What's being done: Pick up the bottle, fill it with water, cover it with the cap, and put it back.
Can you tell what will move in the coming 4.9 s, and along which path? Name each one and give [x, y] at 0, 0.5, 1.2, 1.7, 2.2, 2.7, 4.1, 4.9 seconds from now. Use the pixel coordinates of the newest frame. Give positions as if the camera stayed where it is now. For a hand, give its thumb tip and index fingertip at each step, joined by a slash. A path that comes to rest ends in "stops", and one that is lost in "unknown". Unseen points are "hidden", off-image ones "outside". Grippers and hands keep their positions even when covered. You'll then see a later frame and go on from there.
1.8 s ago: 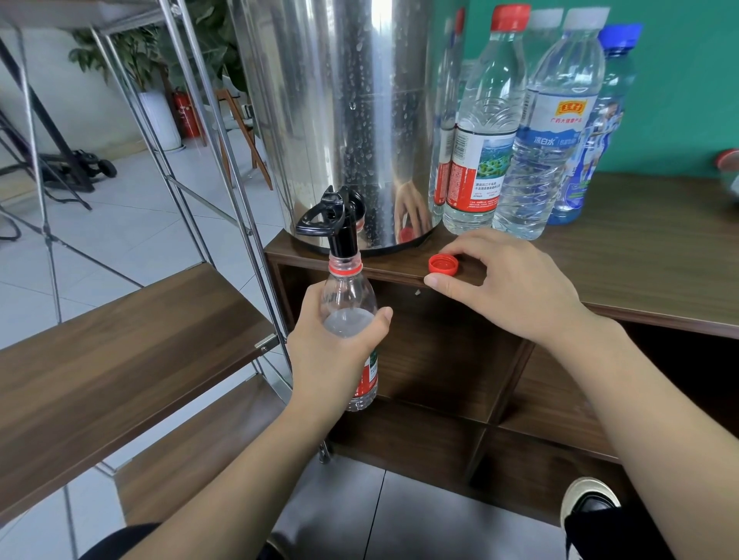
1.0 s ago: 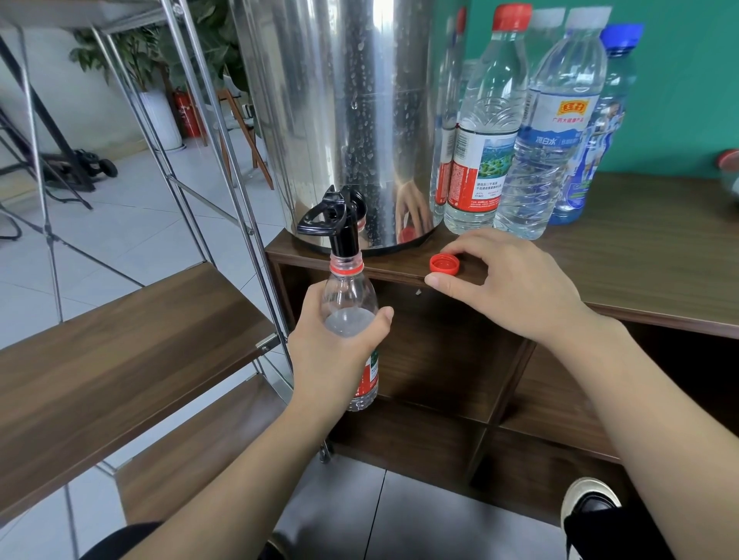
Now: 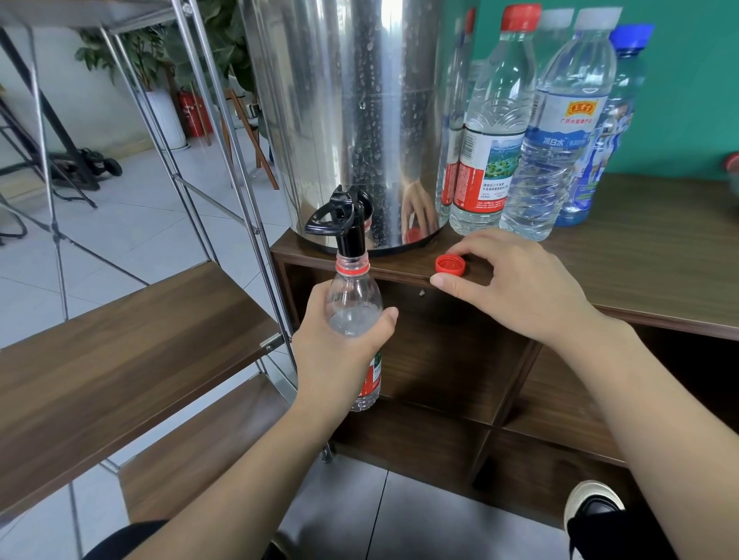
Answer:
right hand: [437, 275]/[446, 259] [438, 274]/[447, 255] [436, 273]/[445, 260] [421, 259]/[432, 233] [356, 229]/[368, 191] [334, 232]/[338, 211] stops

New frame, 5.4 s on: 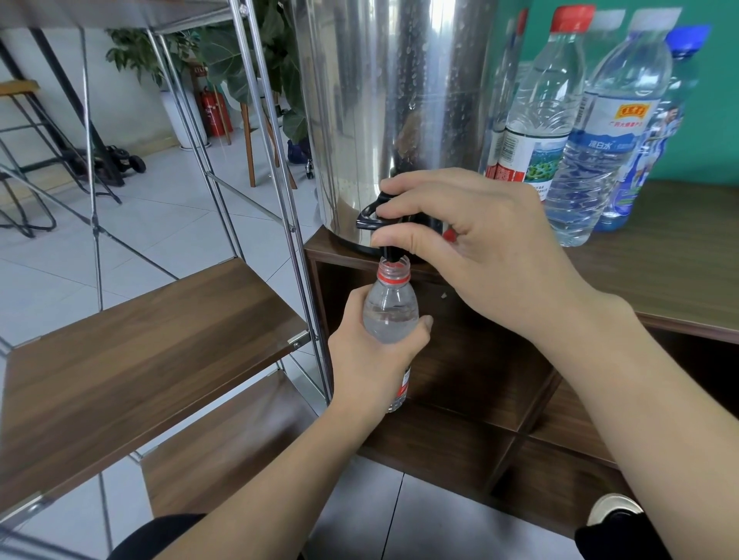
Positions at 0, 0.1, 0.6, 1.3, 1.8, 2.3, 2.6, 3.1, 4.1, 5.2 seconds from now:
clear plastic bottle with red label: [389, 333] [389, 332] [390, 334] [390, 333] [390, 346] [402, 363] [413, 371] [420, 375] [506, 371] outside
red bottle cap: [486, 267] [486, 267] [486, 267] [486, 267] [461, 272] [428, 285] [438, 303] [451, 306] [543, 284] outside
black dispenser tap lever: [374, 216] [374, 215] [376, 188] [389, 164] stops
left hand: [429, 320]/[394, 292] [430, 319]/[394, 291] [430, 319]/[393, 289] [430, 320]/[394, 292] [434, 332]/[397, 305] [452, 353]/[413, 315] [462, 368]/[427, 327] [465, 376]/[436, 333] [569, 364]/[526, 326] outside/[733, 152]
right hand: [385, 224]/[387, 210] [386, 222]/[388, 209] [390, 174]/[396, 184] [465, 243]/[479, 235] [444, 292]/[442, 257] [423, 311]/[409, 275] [428, 323]/[406, 292] [454, 322]/[427, 295] [598, 300]/[600, 300] outside/[735, 286]

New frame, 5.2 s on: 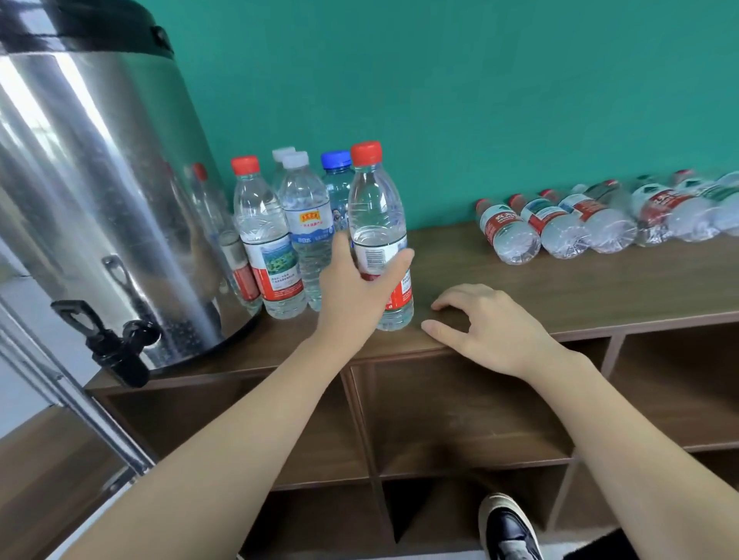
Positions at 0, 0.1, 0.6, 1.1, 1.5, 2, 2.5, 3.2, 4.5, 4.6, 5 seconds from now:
clear plastic bottle with red label: [381, 240] [381, 240] [375, 237] [358, 227] stops
red bottle cap: [366, 154] [367, 154] [363, 151] [347, 150] stops
clear plastic bottle with red label: [506, 230] [506, 230] [506, 230] [506, 230] [506, 230] [506, 230] [497, 227] [421, 300] [208, 473] [212, 462] [215, 468]
red bottle cap: [483, 207] [483, 207] [483, 207] [483, 207] [483, 207] [483, 207] [478, 223] [468, 256] [264, 389] [260, 385] [266, 392]
left hand: [408, 253]/[374, 232] [392, 280]/[366, 257] [334, 320]/[327, 329] [321, 325]/[320, 330] [352, 326]/[348, 327] [499, 281]/[486, 247] [537, 254]/[517, 233] [420, 348]/[400, 295] [230, 477]/[227, 415] [232, 476]/[219, 412] [232, 486]/[217, 421]
right hand: [427, 323]/[434, 311] [425, 323]/[433, 310] [375, 321]/[389, 290] [365, 301]/[385, 293] [403, 316]/[409, 294] [536, 304]/[541, 289] [557, 296]/[565, 281] [474, 277]/[494, 245] [218, 388]/[239, 392] [221, 390]/[245, 394] [245, 410]/[234, 400]

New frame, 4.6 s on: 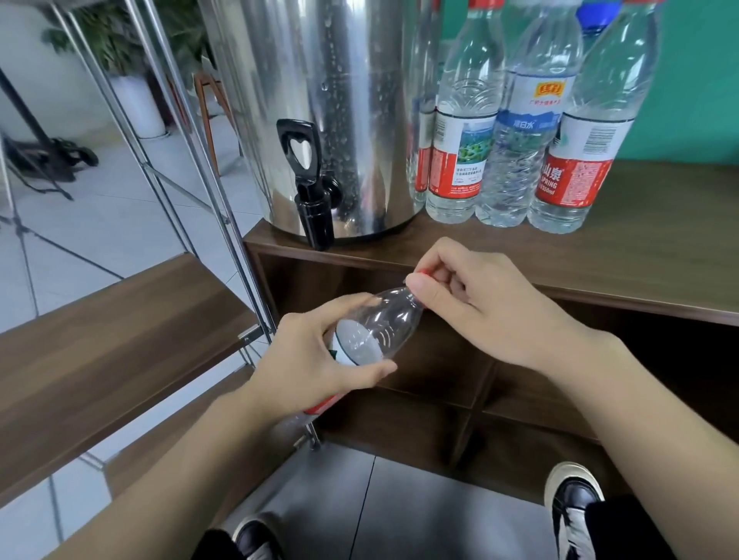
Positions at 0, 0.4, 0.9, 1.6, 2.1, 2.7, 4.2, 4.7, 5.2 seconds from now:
black dispenser tap lever: [300, 149] [300, 149] [300, 149] [300, 149] [300, 149] [299, 158] [297, 205] stops
clear plastic bottle with red label: [356, 346] [357, 353] [364, 370] [336, 351] [333, 333] [336, 325] stops
red bottle cap: [418, 285] [425, 295] [432, 293] [439, 253] stops
left hand: [393, 367]/[381, 300] [391, 376]/[376, 309] [396, 387]/[386, 337] [368, 350]/[325, 313] [364, 325]/[315, 290] [366, 315]/[318, 281] [373, 310]/[329, 281] stops
right hand: [412, 277]/[422, 290] [424, 306]/[413, 292] [439, 309]/[416, 288] [429, 268]/[441, 243] [358, 194]/[368, 173] [291, 146]/[296, 138] [419, 256]/[431, 244] [421, 255]/[432, 243] [422, 261]/[439, 244]

